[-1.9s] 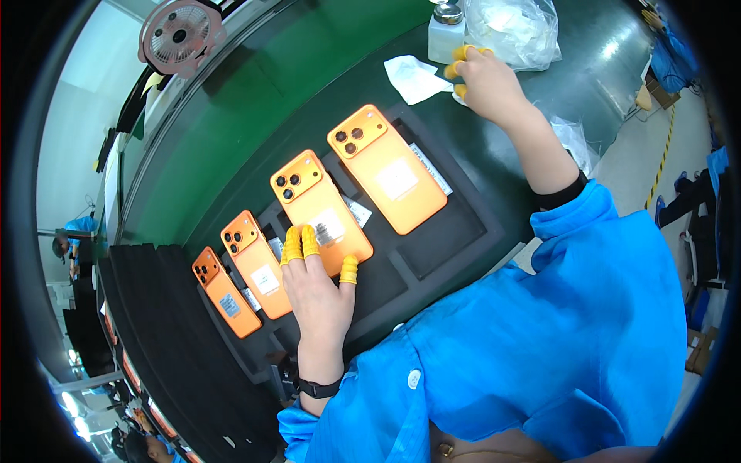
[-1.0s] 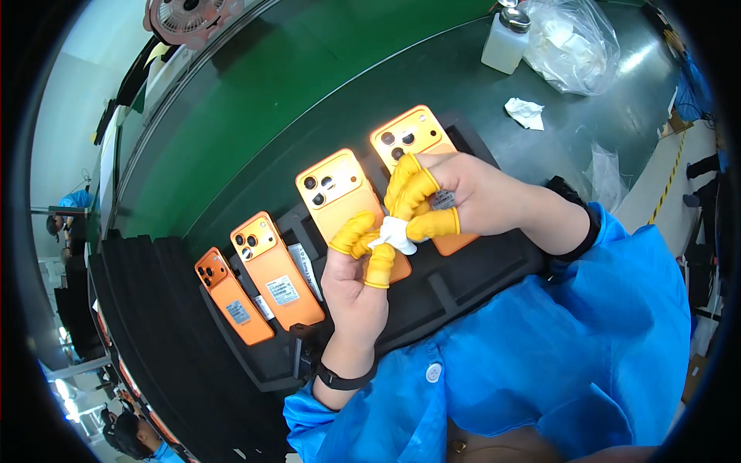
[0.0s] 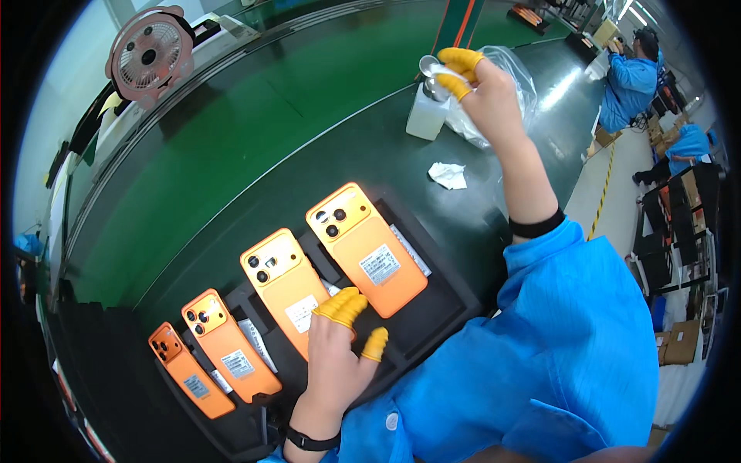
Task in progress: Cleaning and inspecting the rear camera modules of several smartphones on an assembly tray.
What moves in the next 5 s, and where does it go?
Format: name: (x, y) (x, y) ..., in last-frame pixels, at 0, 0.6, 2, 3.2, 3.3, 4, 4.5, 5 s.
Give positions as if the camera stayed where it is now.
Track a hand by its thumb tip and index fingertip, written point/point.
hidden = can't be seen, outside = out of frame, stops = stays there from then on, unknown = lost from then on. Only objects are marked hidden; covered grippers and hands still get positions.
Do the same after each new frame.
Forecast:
white cleaning wipe: (441, 72) (438, 70) (346, 198) (264, 251) (263, 240) (203, 305) (151, 335) (158, 334)
left hand: (382, 336)/(362, 303) (406, 352)/(380, 307) (402, 355)/(378, 311) (345, 339)/(291, 309) (346, 340)/(290, 310) (284, 359)/(235, 350) (278, 358)/(228, 350) (283, 359)/(228, 349)
right hand: (442, 79)/(444, 62) (444, 79)/(445, 67) (372, 200)/(361, 195) (271, 234)/(271, 221) (271, 223)/(271, 211) (216, 285)/(211, 274) (163, 310)/(159, 299) (165, 311)/(163, 303)

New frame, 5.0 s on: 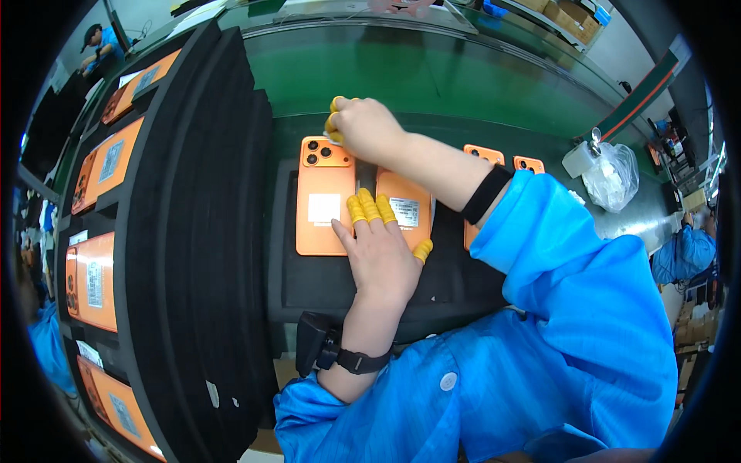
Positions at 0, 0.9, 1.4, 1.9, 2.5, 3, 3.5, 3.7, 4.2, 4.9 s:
orange smartphone: (529, 169) (529, 169) (529, 169) (529, 169) (542, 201) (559, 198) (559, 199) (559, 199) (550, 204) (553, 201)
orange smartphone: (480, 191) (480, 191) (480, 191) (480, 191) (470, 197) (468, 194) (466, 191) (466, 193) (453, 205) (451, 197)
white cleaning wipe: (331, 138) (559, 197) (575, 199) stops
left hand: (418, 242)/(376, 203) (464, 245)/(451, 201) (474, 253)/(460, 216) (466, 266)/(447, 231) (469, 264)/(443, 238) (475, 257)/(445, 213) (481, 245)/(452, 214) (478, 253)/(454, 205) (458, 205)/(426, 178) (457, 179)/(457, 174)
right hand: (335, 135)/(336, 130) (560, 196)/(558, 188) (556, 207)/(560, 190) (542, 220)/(548, 204) (516, 256)/(536, 224) (526, 252)/(546, 213) (529, 251)/(546, 212) (529, 248)/(545, 210) (538, 224)/(538, 204) (549, 206)/(541, 188)

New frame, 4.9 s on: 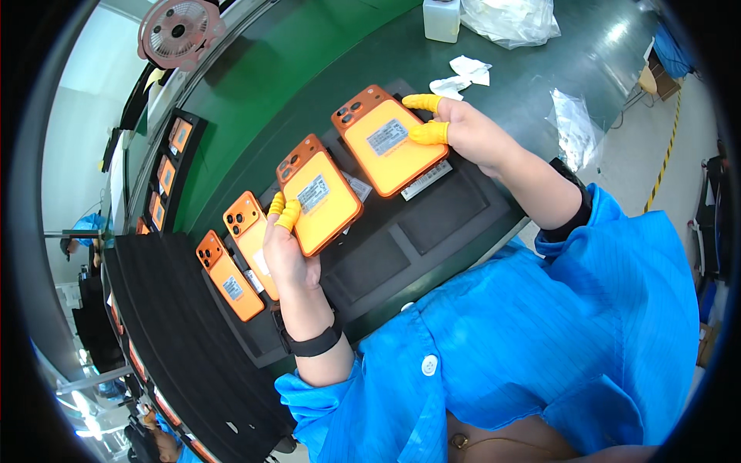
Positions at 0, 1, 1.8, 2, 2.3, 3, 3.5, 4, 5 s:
orange smartphone: (388, 139) (388, 135) (377, 132) (373, 136) (374, 136) (365, 136) (364, 140) (365, 139) (356, 136)
orange smartphone: (318, 193) (303, 188) stops
white cleaning wipe: (449, 87) (449, 87) (437, 72) outside outside (357, 165) (396, 119) (409, 88) (351, 175)
left hand: (282, 202)/(290, 187) (344, 182)/(360, 195) (338, 156)/(363, 150) (334, 161)/(363, 154) (335, 160)/(366, 153) (332, 161)/(361, 152) (333, 159)/(360, 162) (328, 158)/(355, 163) (320, 162)/(348, 158)
right hand: (411, 130)/(405, 103) (407, 124)/(398, 101) (453, 65)/(448, 55) outside outside (398, 168)/(372, 156) (423, 131)/(406, 115) (424, 99)/(423, 82) (382, 186)/(360, 176)

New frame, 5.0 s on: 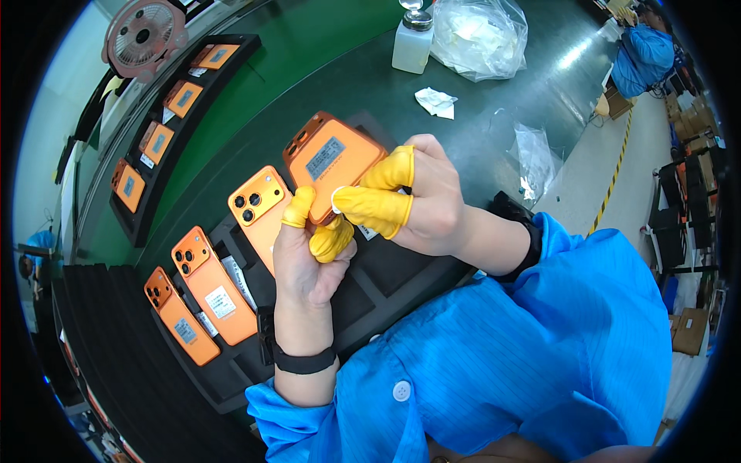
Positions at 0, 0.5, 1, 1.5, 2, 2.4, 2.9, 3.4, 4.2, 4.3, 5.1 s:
orange smartphone: (332, 161) (331, 157) (337, 160) (332, 160) (334, 159) (324, 162) (330, 164) (331, 160) (337, 160) (339, 162) (350, 176)
white cleaning wipe: (339, 200) (330, 204) (370, 173) (388, 144) (325, 208) (341, 181) (393, 117) (390, 129) (382, 201) (398, 174) (438, 141)
left hand: (293, 187)/(325, 184) (293, 181)/(328, 190) (291, 185)/(329, 187) (282, 184)/(320, 196) (292, 184)/(331, 180) (288, 186)/(319, 187) (283, 187)/(319, 192) (281, 187)/(319, 186) (298, 180)/(330, 179) (306, 176)/(333, 181) (333, 248)/(314, 257)
right hand: (364, 215)/(347, 202) (363, 206)/(341, 197) (365, 193)/(362, 172) (384, 158)/(392, 132) (351, 217)/(334, 204) (363, 191)/(352, 175) (391, 129)/(397, 109) (389, 145)/(395, 121) (391, 218)/(380, 209) (404, 193)/(401, 176) (441, 134)/(441, 108)

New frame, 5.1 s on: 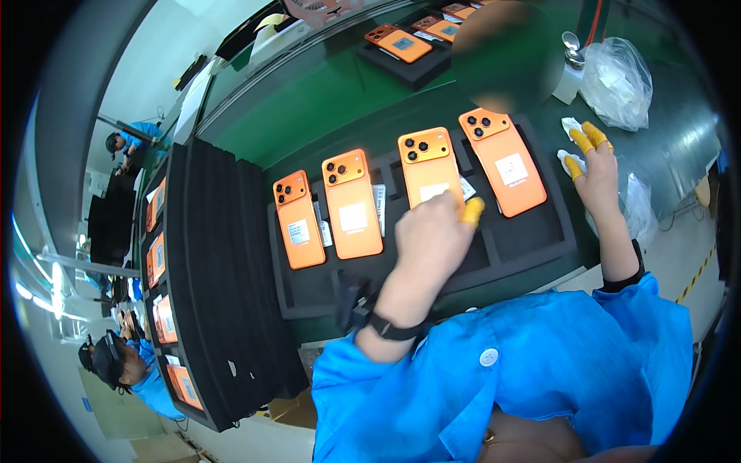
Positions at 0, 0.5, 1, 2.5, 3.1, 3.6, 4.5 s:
orange smartphone: (352, 204) (351, 204) (337, 210) (355, 210) (362, 203) (361, 204) (343, 199)
left hand: (470, 211)/(451, 214) (383, 251)/(343, 244) (360, 261)/(322, 235) (384, 264)/(327, 249) (385, 260)/(323, 240) (387, 261)/(324, 238) (373, 229)/(283, 230)
right hand: (572, 158)/(577, 136) (510, 167)/(508, 133) (503, 168)/(494, 149) (510, 158)/(501, 140) (513, 155)/(504, 137) unknown

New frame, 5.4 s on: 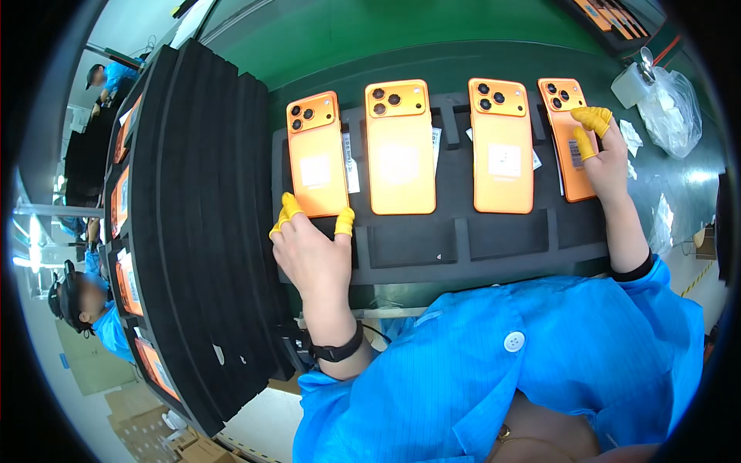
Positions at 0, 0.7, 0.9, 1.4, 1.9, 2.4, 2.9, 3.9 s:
orange smartphone: (317, 155) (298, 156) (299, 156) (301, 157) (309, 158) (325, 147) (311, 150) (298, 153)
left hand: (348, 219)/(306, 216) (321, 214)/(293, 215) (319, 212)/(293, 215) (322, 214)/(293, 218) (339, 217)/(272, 204) (347, 219)/(293, 198) (347, 212)/(266, 207) (343, 196)/(225, 211)

